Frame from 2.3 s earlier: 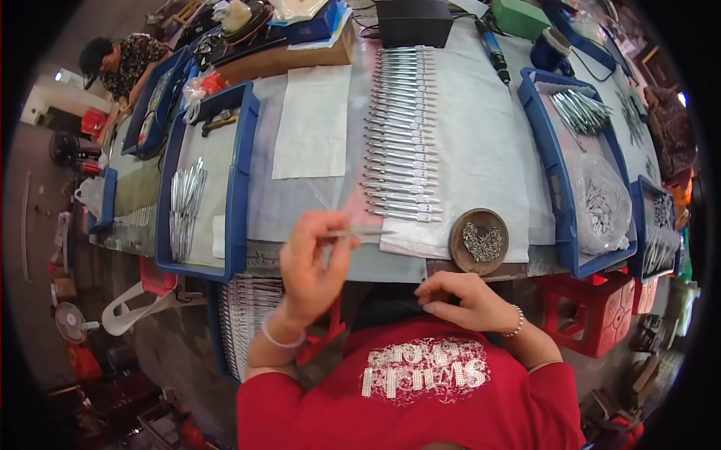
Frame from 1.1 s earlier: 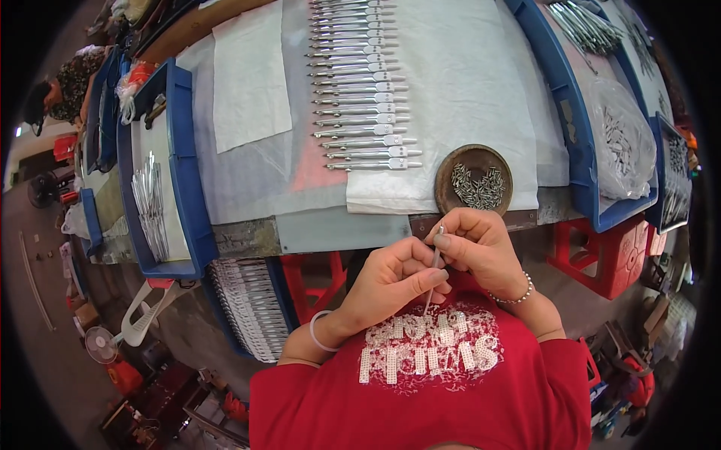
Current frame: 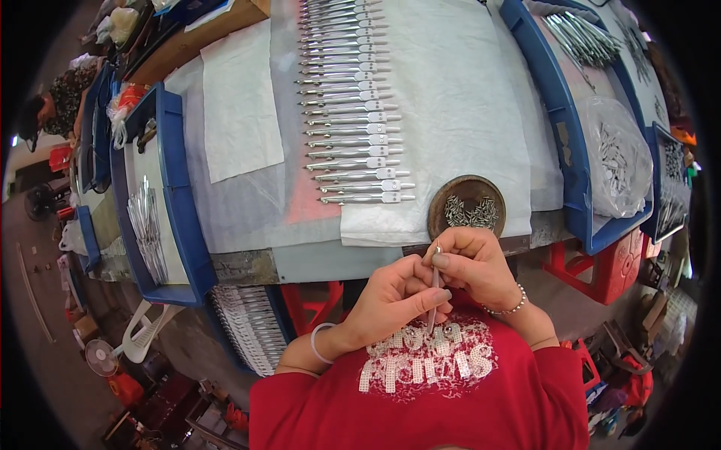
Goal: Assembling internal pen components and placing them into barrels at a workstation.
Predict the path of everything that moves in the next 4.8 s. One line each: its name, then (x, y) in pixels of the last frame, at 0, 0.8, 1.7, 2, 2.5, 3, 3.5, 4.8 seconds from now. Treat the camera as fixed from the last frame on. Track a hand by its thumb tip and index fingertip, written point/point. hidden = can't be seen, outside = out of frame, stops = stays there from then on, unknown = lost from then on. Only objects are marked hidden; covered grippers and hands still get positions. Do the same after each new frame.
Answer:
silver metal pen barrel: (434, 288) (380, 257) (374, 283) (380, 304) (440, 297) (438, 305) (433, 294) (485, 282)
silver metal pen part: hidden hidden hidden (596, 86) (456, 292) (448, 301) (437, 296) (487, 284)
left hand: (440, 292)/(438, 287) (378, 275)/(373, 264) (370, 281)/(377, 271) (371, 289)/(368, 270) (435, 305)/(440, 290) (435, 316)/(435, 308) (444, 280)/(442, 277) (504, 259)/(495, 261)
right hand: (437, 257)/(432, 261) (568, 169)/(561, 158) (561, 55)/(559, 52) (605, 85)/(601, 79) (453, 296)/(451, 284) (444, 309)/(445, 302) (442, 246)/(452, 256) (502, 230)/(506, 242)

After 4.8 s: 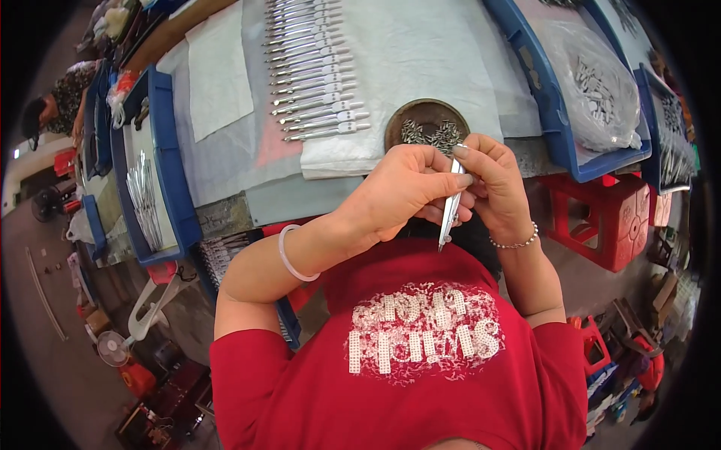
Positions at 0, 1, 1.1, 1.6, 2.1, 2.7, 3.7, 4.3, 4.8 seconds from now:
silver metal pen barrel: (451, 205) (428, 209) (429, 206) (421, 211) (415, 221) (440, 213) (413, 230) (399, 238) (405, 235)
white plastic pen tip cap: hidden hidden hidden hidden hidden (476, 196) (439, 209) (417, 208) (419, 200)
left hand: (467, 174)/(460, 180) (424, 180)/(443, 209) (424, 179)/(444, 207) (416, 184)/(439, 210) (411, 193)/(433, 218) (450, 223)/(444, 195) (414, 222)/(431, 227) (408, 198)/(431, 219) (408, 191)/(431, 212)
right hand: (463, 147)/(471, 161) (558, 115)/(551, 103) (566, 112)/(560, 102) (577, 91)/(574, 82) (574, 90)/(572, 85) (474, 211)/(481, 186) (463, 188)/(441, 146) (424, 115)/(411, 137) (408, 109)/(396, 128)

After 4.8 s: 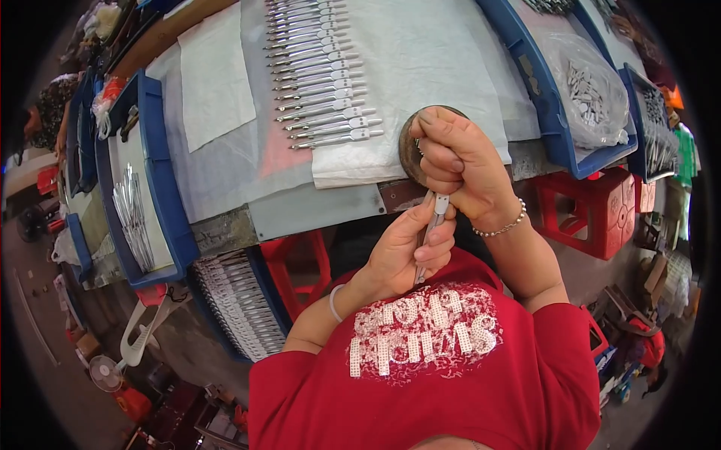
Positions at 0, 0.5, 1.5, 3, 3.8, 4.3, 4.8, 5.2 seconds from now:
silver metal pen barrel: (429, 238) (425, 235) (397, 225) (407, 224) (425, 236) (433, 230) (407, 234) (405, 231)
white plastic pen tip cap: (440, 204) (434, 199) (403, 186) (419, 185) (438, 214) (444, 208) (420, 195) (417, 195)
left hand: (425, 195)/(449, 215) (419, 193)/(441, 210) (385, 187)/(413, 200) (401, 184)/(427, 201) (422, 219)/(447, 213) (430, 212)/(452, 211) (401, 195)/(429, 212) (397, 193)/(427, 209)
right hand: (430, 114)/(419, 133) (423, 112)/(411, 130) (447, 135)/(452, 132) (436, 199)/(439, 192) (435, 224)/(423, 206) (440, 212)/(434, 205) (456, 135)/(451, 132) (451, 146)/(454, 141)

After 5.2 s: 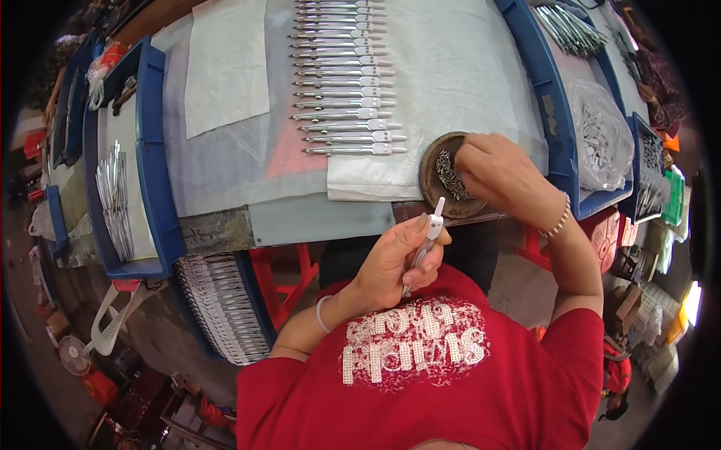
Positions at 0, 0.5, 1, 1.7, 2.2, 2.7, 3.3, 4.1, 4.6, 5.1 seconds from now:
silver metal pen barrel: (419, 256) (423, 254) (424, 263) (428, 270) (447, 262) (451, 260) (423, 270) (359, 16) outside outside
white plastic pen tip cap: (436, 222) (435, 219) (442, 229) (447, 235) hidden hidden (442, 239) (389, 11) outside outside
left hand: (416, 217)/(444, 237) (418, 216)/(438, 233) (427, 226)/(440, 239) (436, 227)/(455, 249) (446, 250)/(461, 255) (455, 252)/(454, 261) (427, 222)/(448, 250) (305, 172)/(320, 141) (267, 224)/(255, 192) (280, 220)/(272, 187)
right hand: (473, 176)/(477, 172) (453, 227)/(459, 220) (447, 241)/(439, 223) (486, 152)/(473, 175) (491, 171)/(479, 192) (483, 176)/(472, 195) (459, 150)/(452, 169) (397, 170)/(387, 158) outside outside

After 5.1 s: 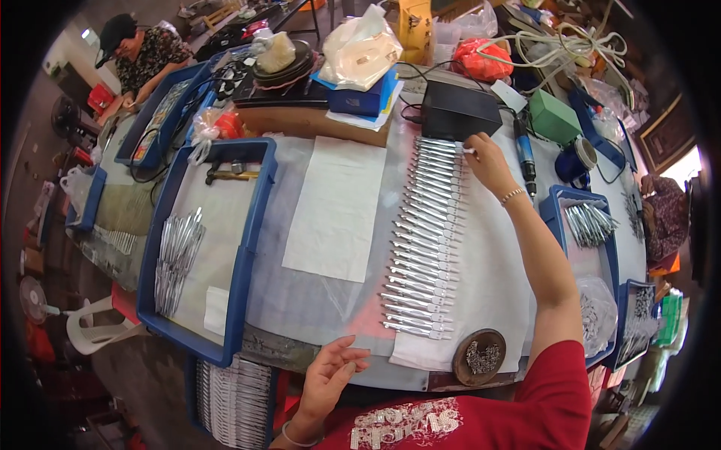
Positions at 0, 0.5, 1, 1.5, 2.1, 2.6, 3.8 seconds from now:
right hand: (470, 158)/(468, 150) (453, 287)/(451, 276) (415, 369)/(407, 357) (389, 382)/(385, 373) (396, 410)/(389, 398) (400, 413)/(393, 400) (405, 415)/(400, 402)

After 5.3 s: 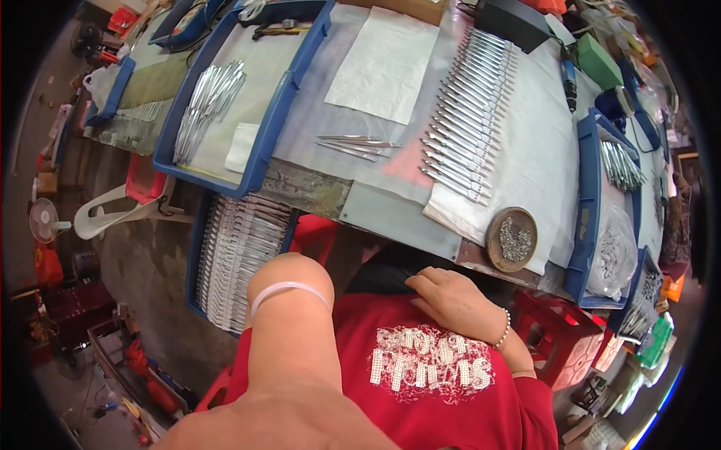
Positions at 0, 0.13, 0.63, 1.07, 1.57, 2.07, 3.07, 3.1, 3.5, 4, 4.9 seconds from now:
silver metal pen barrel: hidden hidden hidden hidden (367, 137) (492, 239) (486, 270) (486, 269) (494, 244) (447, 222) (443, 240)
left hand: (429, 375)/(451, 371) (407, 433)/(425, 442) outside (371, 158)/(369, 153) (362, 156)/(367, 152) (449, 249)/(461, 243) (481, 282)/(479, 284) (481, 280)/(479, 282) (478, 256)/(477, 256) (440, 222)/(442, 216) (430, 234)/(435, 227)
right hand: (420, 303)/(417, 284) (428, 305)/(425, 286) (414, 302)/(411, 284) (423, 298)/(423, 280) (427, 295)/(430, 281) (509, 244)/(499, 230) (498, 246)/(487, 252) (498, 244)/(487, 250) (521, 239)/(510, 237) (614, 173)/(614, 170) (617, 163)/(618, 162)

